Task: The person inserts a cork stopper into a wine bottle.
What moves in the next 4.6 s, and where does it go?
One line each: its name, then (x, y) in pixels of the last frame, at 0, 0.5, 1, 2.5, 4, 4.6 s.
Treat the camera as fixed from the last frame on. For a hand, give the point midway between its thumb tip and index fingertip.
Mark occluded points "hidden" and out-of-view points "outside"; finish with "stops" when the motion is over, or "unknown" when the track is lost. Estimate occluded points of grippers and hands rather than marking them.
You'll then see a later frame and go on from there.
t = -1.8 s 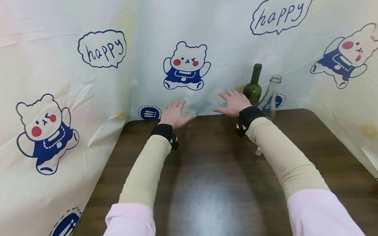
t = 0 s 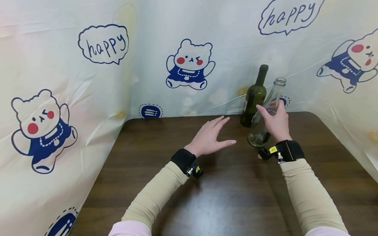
clear glass bottle: (265, 119) (240, 110) (218, 120) (209, 138) stops
cork stopper: (260, 157) hidden hidden hidden hidden (219, 91)
left hand: (227, 129) (229, 122) (215, 125) (205, 145) stops
right hand: (260, 105) (232, 100) (204, 111) (203, 137) (228, 127) (211, 91)

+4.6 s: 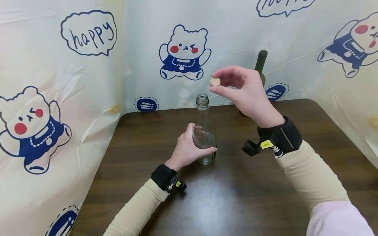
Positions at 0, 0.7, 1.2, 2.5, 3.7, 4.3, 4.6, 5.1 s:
clear glass bottle: (204, 132) (204, 133) (204, 132) (205, 132) (204, 133) (204, 132) (204, 133) (166, 119)
cork stopper: (216, 82) (202, 87) (202, 91) (202, 95) (202, 94) (202, 94) (201, 94) (152, 82)
left hand: (203, 138) (202, 138) (203, 137) (203, 138) (203, 138) (201, 138) (199, 138) (165, 123)
right hand: (207, 82) (194, 87) (194, 90) (193, 100) (201, 105) (199, 135) (198, 136) (202, 151)

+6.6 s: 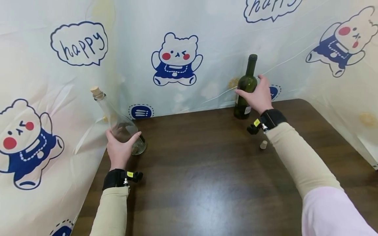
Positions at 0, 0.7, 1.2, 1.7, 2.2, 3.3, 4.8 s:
dark green wine bottle: (246, 90) (246, 89) (246, 89) (236, 86) (211, 101) (208, 136) (209, 136)
left hand: (121, 129) (116, 129) (131, 122) (172, 121) (198, 116) (205, 141) (206, 144)
right hand: (244, 81) (242, 86) (241, 86) (229, 84) (203, 100) (202, 136) (257, 145)

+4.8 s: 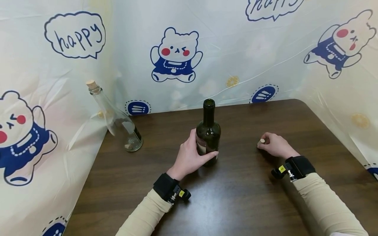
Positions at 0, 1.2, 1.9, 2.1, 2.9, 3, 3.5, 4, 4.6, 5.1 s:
cork stopper: (261, 142) (237, 102) (214, 89) (211, 90) (210, 94) (209, 96) stops
right hand: (254, 144) (228, 104) (204, 90) (203, 91) (198, 93) (198, 96) (200, 102) (201, 101) (201, 100) (200, 119)

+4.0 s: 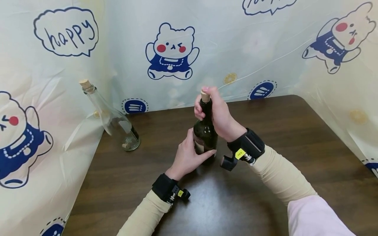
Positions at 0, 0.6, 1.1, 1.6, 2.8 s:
dark green wine bottle: (206, 132) (206, 133) (205, 133) (206, 132) (140, 113)
cork stopper: (205, 96) (206, 95) (206, 94) (206, 95) (121, 79)
left hand: (202, 140) (201, 140) (201, 140) (200, 139) (137, 118)
right hand: (197, 99) (197, 98) (197, 118) (199, 139) (202, 154)

